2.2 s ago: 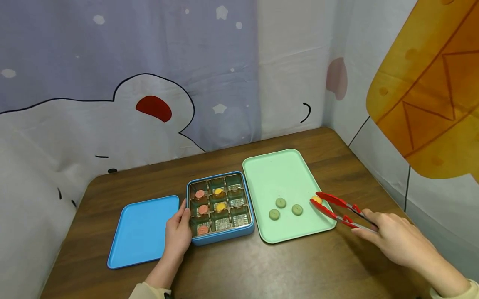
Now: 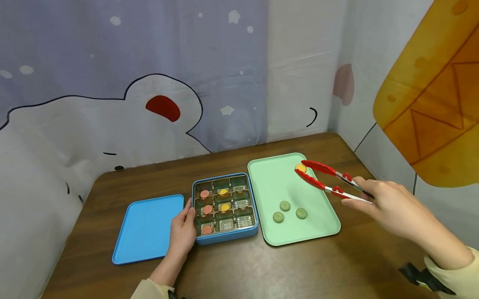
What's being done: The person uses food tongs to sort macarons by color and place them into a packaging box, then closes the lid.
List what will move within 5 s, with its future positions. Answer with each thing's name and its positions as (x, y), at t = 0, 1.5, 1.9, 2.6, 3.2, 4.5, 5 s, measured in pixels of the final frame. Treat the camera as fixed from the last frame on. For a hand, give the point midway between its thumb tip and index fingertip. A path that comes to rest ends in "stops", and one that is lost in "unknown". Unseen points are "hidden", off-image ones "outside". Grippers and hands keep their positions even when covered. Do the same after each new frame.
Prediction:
red food tongs: (341, 184) (261, 216) (289, 198) (317, 213) (318, 217) (275, 187) (273, 186)
yellow macaron: (301, 168) (224, 224) stops
green macaron: (285, 206) (285, 206) (285, 206) (285, 206) (286, 205) (242, 177) (239, 188)
right hand: (346, 200) (273, 228) (295, 213) (320, 224) (322, 229) (281, 199) (278, 197)

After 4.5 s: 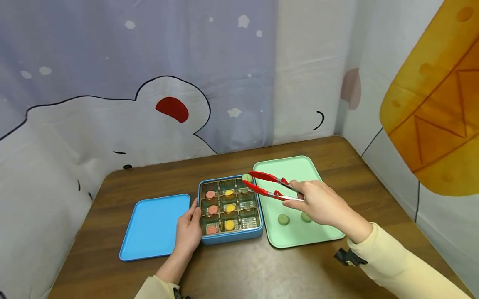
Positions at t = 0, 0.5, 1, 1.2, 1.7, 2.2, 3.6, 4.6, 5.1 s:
red food tongs: (281, 189) (279, 188) (293, 194) (304, 204) (314, 227) (318, 233) (335, 223) (348, 228) (345, 224)
green macaron: (248, 178) (245, 189) stops
green macaron: (284, 219) (284, 219) (284, 219) (284, 219) (284, 219) (284, 219) (310, 235) stops
right hand: (286, 201) (283, 199) (297, 206) (308, 216) (319, 240) (322, 245) (334, 235) (348, 241) (346, 237)

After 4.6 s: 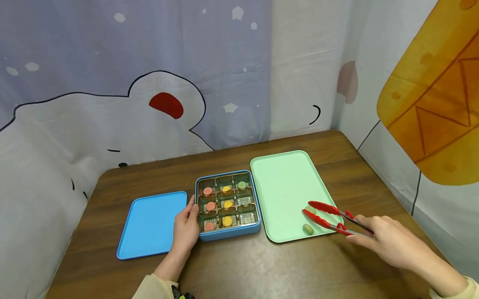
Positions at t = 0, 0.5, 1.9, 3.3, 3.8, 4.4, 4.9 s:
red food tongs: (345, 222) (342, 218) (278, 196) (347, 237) (344, 227) (317, 202) (285, 204)
green macaron: (308, 229) (308, 229) (308, 229) (310, 225) (306, 214) (279, 189) (247, 194)
green macaron: (310, 211) (308, 205) (245, 201) stops
right hand: (346, 235) (343, 231) (287, 209) (353, 252) (351, 242) (320, 217) (293, 218)

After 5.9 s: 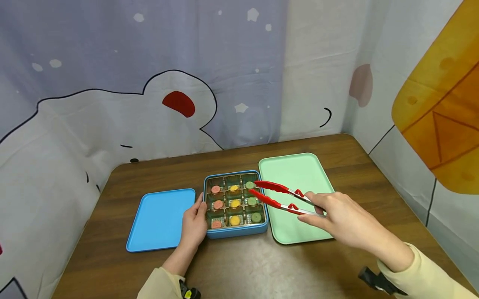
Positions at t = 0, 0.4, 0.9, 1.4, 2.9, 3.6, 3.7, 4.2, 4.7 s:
red food tongs: (296, 201) (309, 196) (345, 181) (374, 186) (385, 207) (383, 215) stops
left hand: (202, 196) (202, 196) (203, 195) (202, 196) (202, 196) (191, 192) (186, 192) (150, 197) (135, 211)
right hand: (302, 216) (313, 211) (346, 197) (368, 197) (378, 218) (377, 192) (375, 186) (345, 169) (307, 168)

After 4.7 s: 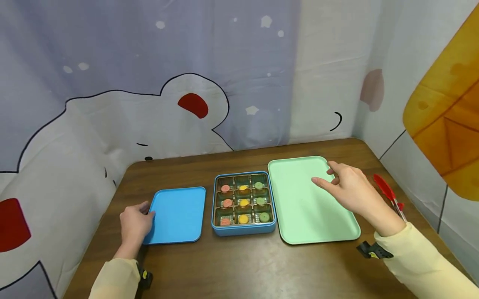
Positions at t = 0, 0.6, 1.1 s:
blue square lid: (174, 215) (171, 208) (173, 187)
left hand: (149, 206) (142, 199) (139, 177)
right hand: (315, 170) (283, 173) (265, 175)

